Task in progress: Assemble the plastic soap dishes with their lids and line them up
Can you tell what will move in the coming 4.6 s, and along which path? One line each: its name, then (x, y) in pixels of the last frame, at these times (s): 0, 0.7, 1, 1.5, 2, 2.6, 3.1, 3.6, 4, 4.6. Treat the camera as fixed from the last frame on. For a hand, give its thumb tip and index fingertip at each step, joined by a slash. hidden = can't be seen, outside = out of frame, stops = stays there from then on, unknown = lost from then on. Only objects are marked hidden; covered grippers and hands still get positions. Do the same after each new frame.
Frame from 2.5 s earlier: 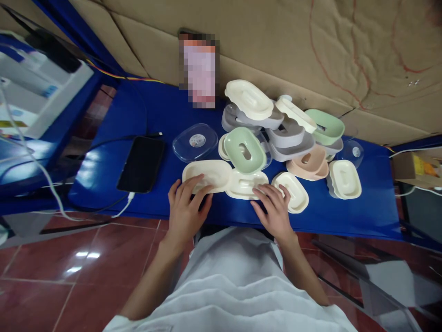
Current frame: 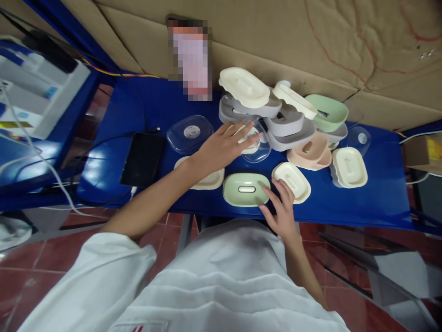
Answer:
green soap dish: (247, 189) (247, 189) (246, 190) (243, 192) (244, 195) (316, 187) (377, 179) stops
clear lid with sticker: (256, 144) (249, 190) (248, 189) (244, 192) (245, 195) (320, 189) (379, 179) stops
cream oval tray: (292, 183) (292, 183) (292, 183) (292, 183) (292, 183) (292, 183) (288, 184) (263, 192) (251, 191) hidden
peach soap dish: (309, 148) (309, 148) (309, 148) (309, 148) (309, 148) (309, 148) (309, 148) (312, 156) (266, 184) (262, 189)
left hand: (237, 151)/(260, 137) (245, 210)/(256, 204) (239, 209)/(247, 195) (236, 211)/(239, 201) (237, 214)/(238, 202) (238, 212)/(244, 201) (272, 203)/(281, 200) (250, 205)/(262, 195) (251, 202)/(262, 186) (248, 205)/(260, 199)
right hand: (261, 205)/(262, 188) (253, 214)/(264, 193) (259, 208)/(257, 188) (257, 208)/(248, 194) (257, 212)/(251, 196) (307, 207)/(335, 200) (356, 186)/(389, 184) (304, 174)/(304, 162) (285, 209)/(272, 202) (273, 210)/(266, 196)

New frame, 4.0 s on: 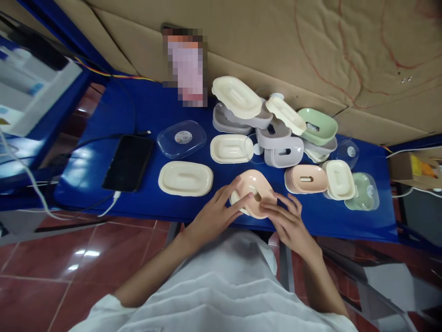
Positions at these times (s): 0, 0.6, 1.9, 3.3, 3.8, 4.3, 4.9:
peach soap dish: (256, 194) (252, 198) (245, 195) (392, 162) (368, 157) (374, 159) (374, 159)
clear lid with sticker: hidden hidden (254, 191) (397, 162) (372, 155) (378, 158) (378, 158)
peach soap dish: (306, 179) (306, 179) (306, 179) (306, 179) (306, 179) (280, 190) (257, 182)
cream oval tray: (340, 179) (340, 179) (340, 179) (340, 179) (340, 179) (317, 183) (328, 172)
gray soap dish: hidden hidden hidden hidden hidden (311, 184) (319, 192)
left hand: (239, 211)/(251, 196) (237, 214)/(248, 209) (241, 216)/(246, 201) (229, 207)/(238, 197) (229, 205)/(237, 198) (268, 216)/(278, 202) (253, 199)/(258, 194)
right hand: (274, 219)/(260, 212) (262, 220)/(255, 206) (263, 213)/(277, 187) (376, 168)/(410, 163) (362, 159)/(370, 156) (302, 192)/(313, 172) (318, 186)/(319, 172)

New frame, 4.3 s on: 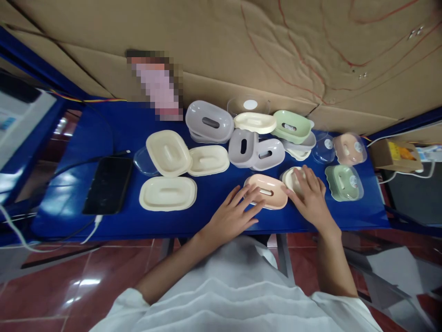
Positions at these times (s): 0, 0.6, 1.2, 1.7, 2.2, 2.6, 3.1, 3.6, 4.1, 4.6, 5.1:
peach soap dish: (266, 192) (241, 187) (223, 196) (240, 200) (245, 202) (233, 206) (228, 208) (236, 207) (234, 207) (310, 171) (360, 143)
cream oval tray: hidden (256, 205) (265, 191) (244, 218) hidden hidden hidden hidden hidden hidden hidden
clear lid with sticker: (247, 106) (247, 106) (247, 106) (247, 106) (247, 106) (247, 106) (260, 124) (240, 205) (237, 207) (316, 171) (364, 142)
cream oval tray: (298, 181) (305, 169) (313, 173) stops
gray soap dish: (288, 184) (296, 190) stops
left hand: (256, 219)/(264, 204) (238, 204)/(242, 199) (217, 214)/(224, 206) (230, 219)/(236, 212) (237, 218)/(243, 214) (225, 220)/(231, 215) (226, 220)/(226, 205) (236, 224)/(230, 190) (233, 222)/(229, 191) (231, 219)/(227, 189) (228, 214)/(232, 195)
right hand: (288, 191)/(296, 170) (302, 183)/(302, 169) (274, 209)/(269, 200) (252, 224)/(261, 204) (254, 222)/(247, 211) (268, 117)/(264, 100) (274, 136)/(269, 128) (244, 227)/(235, 211) (244, 224)/(231, 215) (302, 190)/(319, 172) (350, 143)/(371, 137)

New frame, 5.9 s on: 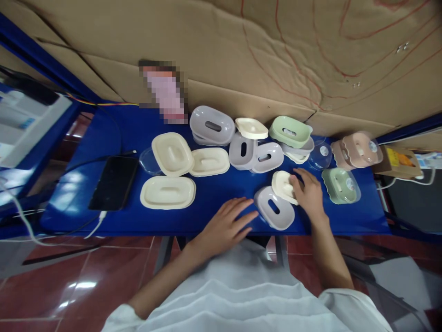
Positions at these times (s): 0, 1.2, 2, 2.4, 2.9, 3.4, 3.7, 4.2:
gray soap dish: (274, 207) (240, 200) (242, 200) (247, 201) (246, 206) (244, 207) (247, 206) (328, 154)
clear lid with sticker: (320, 153) (320, 153) (314, 164) (303, 183) (248, 203) (244, 205) (248, 204) (332, 152)
left hand: (249, 225)/(257, 214) (235, 218)/(239, 211) (234, 217)/(240, 210) (236, 217)/(241, 203) (237, 221)/(239, 190) (235, 222)/(240, 200) (235, 222)/(239, 198) (229, 209)/(234, 198)
right hand: (293, 177)/(293, 170) (253, 217)/(246, 204) (289, 172)/(307, 162) (298, 199)/(309, 187) (262, 227)/(255, 210) (253, 225)/(245, 213) (258, 222)/(253, 209) (322, 160)/(339, 148)

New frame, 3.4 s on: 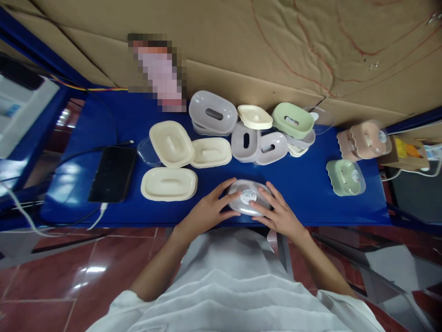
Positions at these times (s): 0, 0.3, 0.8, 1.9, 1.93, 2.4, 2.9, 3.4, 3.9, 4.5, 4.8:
gray soap dish: (247, 198) (251, 198) (337, 144) (334, 141) stops
clear lid with sticker: (248, 196) (252, 196) (339, 142) (334, 138) stops
green soap dish: (293, 120) (293, 120) (293, 120) (304, 139) (303, 144) (305, 168) (310, 179) (310, 179) (270, 200) (249, 208) (249, 209)
cream oval tray: (255, 117) (255, 117) (255, 117) (255, 117) (255, 117) (255, 117) (252, 128) (259, 210) (248, 212) hidden hidden
gray soap dish: (246, 141) (246, 141) (246, 141) (245, 142) (245, 142) (239, 182) (228, 181) (231, 171) stops
left hand: (238, 213)/(243, 192) (238, 214)/(243, 189) (232, 200)/(237, 189) (256, 177)/(257, 152) (257, 176)/(258, 152) (236, 202)/(240, 197) (217, 202)/(225, 193) (238, 218)/(247, 216) (236, 217)/(246, 205) (235, 216)/(241, 212) (236, 219)/(242, 213)
right hand: (255, 216)/(248, 204) (261, 214)/(257, 200) (328, 151)/(347, 138) (302, 159)/(300, 151) (302, 164)/(300, 155) (290, 174)/(292, 160) (255, 153)/(253, 147) (281, 215)/(277, 203) (271, 216)/(265, 206) (274, 203)/(268, 190) (290, 137)/(299, 120)

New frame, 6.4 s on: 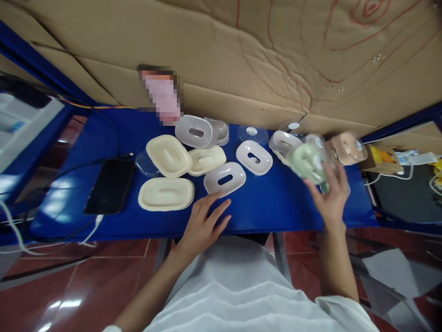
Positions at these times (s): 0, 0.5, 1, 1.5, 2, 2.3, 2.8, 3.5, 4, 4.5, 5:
green soap dish: (309, 163) (323, 141) (325, 145) stops
clear lid with sticker: (312, 162) (327, 140) stops
gray soap dish: (224, 179) (224, 178) (225, 182) (225, 185) (230, 181) (230, 181) (230, 181) (227, 191) (235, 203) (235, 204) (249, 202)
clear lid with sticker: (294, 126) (294, 126) (293, 132) (281, 187) (276, 187) (276, 187) (276, 187) (276, 187) (276, 187) (285, 170) (252, 199)
cream oval tray: (283, 159) (283, 159) (283, 159) (283, 159) (285, 157) (283, 156) (249, 209) (239, 228) (236, 218) hidden hidden
left hand: (226, 215)/(231, 201) (221, 207)/(226, 196) (221, 204)/(227, 196) (221, 201)/(225, 196) (225, 212)/(232, 203) (239, 217)/(245, 204) (239, 225)/(244, 222) (230, 246)/(235, 243) (225, 219)/(230, 209) (224, 220)/(229, 211) (241, 215)/(240, 188)
right hand: (304, 181)/(321, 163) (313, 149)/(340, 139) (296, 130)/(298, 123) (284, 193)/(285, 191) (283, 162)/(284, 158) (292, 165)/(290, 164) (264, 224)/(258, 218) (245, 202)/(237, 194) (248, 223)/(240, 213) (276, 189)/(278, 172) (257, 215)/(257, 197)

